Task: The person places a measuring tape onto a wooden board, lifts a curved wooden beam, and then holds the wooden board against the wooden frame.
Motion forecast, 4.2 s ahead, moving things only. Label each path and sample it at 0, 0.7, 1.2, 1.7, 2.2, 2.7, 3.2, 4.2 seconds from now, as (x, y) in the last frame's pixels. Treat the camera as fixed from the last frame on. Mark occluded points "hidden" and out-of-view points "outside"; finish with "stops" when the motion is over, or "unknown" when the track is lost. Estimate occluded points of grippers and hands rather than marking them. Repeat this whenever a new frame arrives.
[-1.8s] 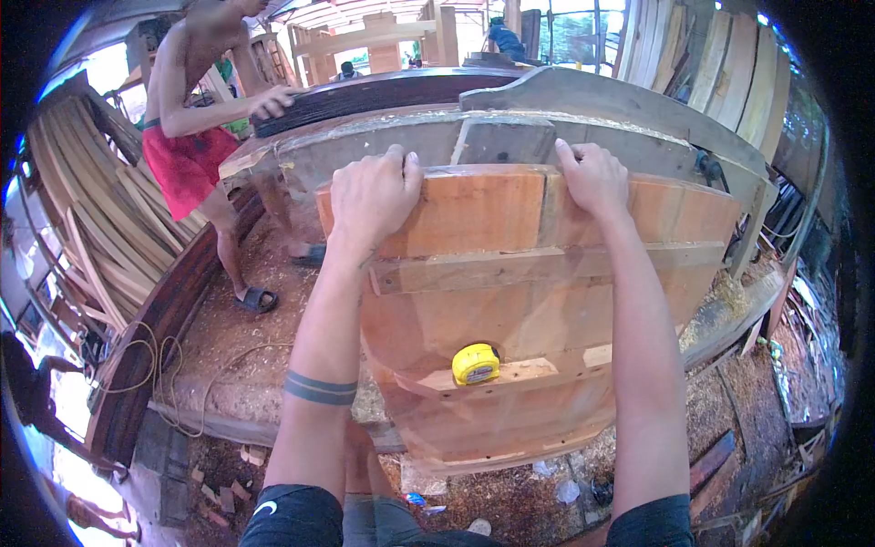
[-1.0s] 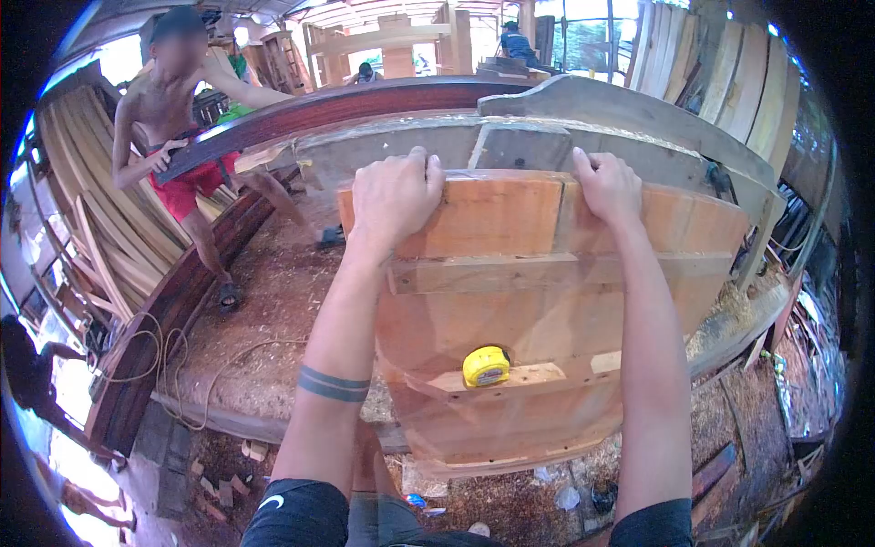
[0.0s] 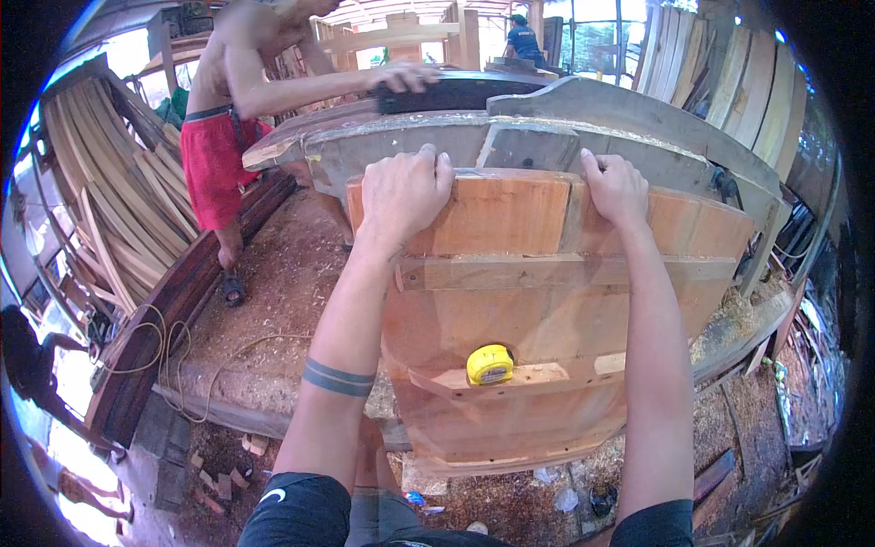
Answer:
wooden board with cross battens: (528, 306) (522, 307) (521, 307) (520, 308) (523, 308) (565, 308) (581, 311) (576, 310)

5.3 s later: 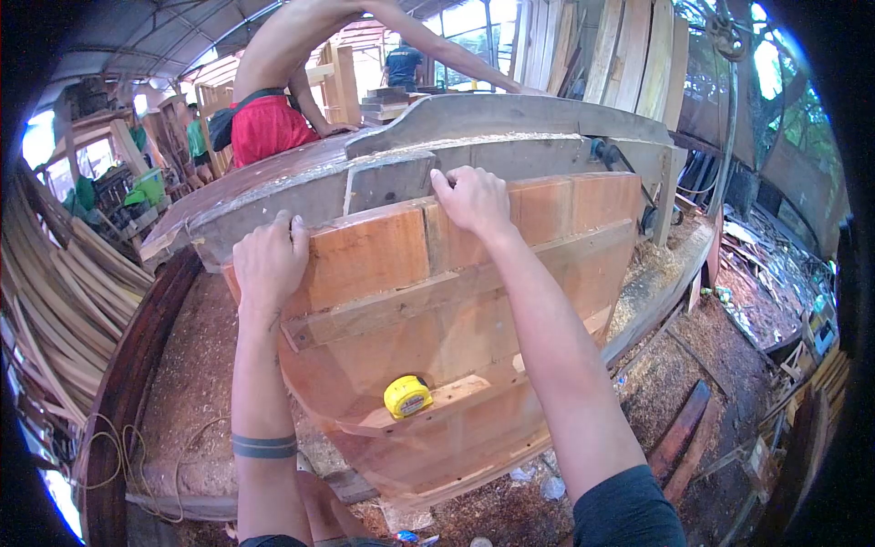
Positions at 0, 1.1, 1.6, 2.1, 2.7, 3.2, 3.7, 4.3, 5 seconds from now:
wooden board with cross battens: (448, 328) (439, 332) (417, 337) (410, 336) (408, 335) (411, 335) (408, 337) stops

